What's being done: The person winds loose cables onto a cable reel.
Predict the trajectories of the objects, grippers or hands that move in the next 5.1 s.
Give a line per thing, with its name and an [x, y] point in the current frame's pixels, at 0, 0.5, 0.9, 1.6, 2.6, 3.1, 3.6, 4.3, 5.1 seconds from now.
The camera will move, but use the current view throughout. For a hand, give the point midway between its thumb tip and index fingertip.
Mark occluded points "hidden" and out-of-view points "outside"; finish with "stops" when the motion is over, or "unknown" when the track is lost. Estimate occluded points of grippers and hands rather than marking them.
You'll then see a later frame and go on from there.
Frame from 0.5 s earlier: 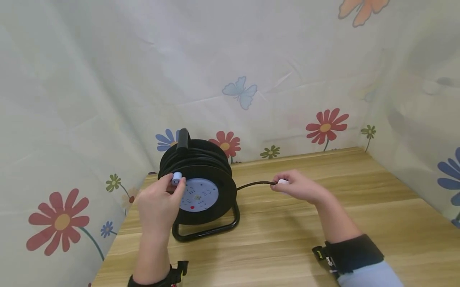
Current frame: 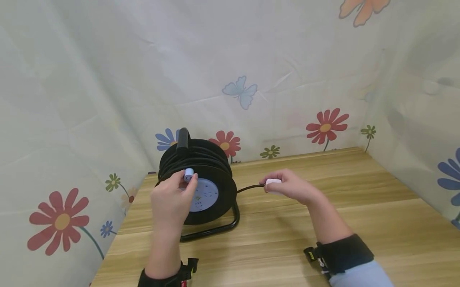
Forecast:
black cable with white plug: [257, 186] [250, 185] [248, 188] [242, 196] [233, 207] hidden hidden hidden hidden
left hand: [198, 175] [210, 174] [220, 176] [233, 184] [236, 191] [235, 191] [235, 193] [232, 201] [228, 209]
right hand: [265, 186] [255, 182] [249, 183] [240, 188] [239, 195] [246, 175] [257, 171] [265, 178] [274, 187]

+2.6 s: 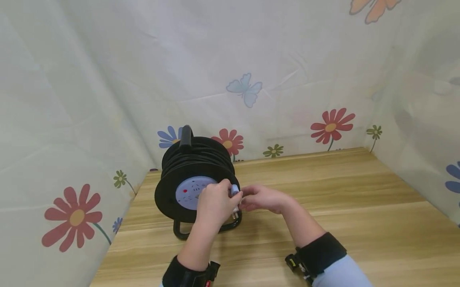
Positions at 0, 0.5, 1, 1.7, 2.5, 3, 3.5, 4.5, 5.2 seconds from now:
black cable with white plug: [236, 210] hidden hidden hidden hidden hidden hidden hidden [157, 167]
left hand: [240, 192] [239, 192] [238, 194] [235, 202] [231, 210] [223, 216] [215, 219] [185, 222] [176, 217]
right hand: [243, 196] [250, 176] [261, 172] [269, 179] [278, 189] [280, 191] [280, 191] [281, 192] [272, 183]

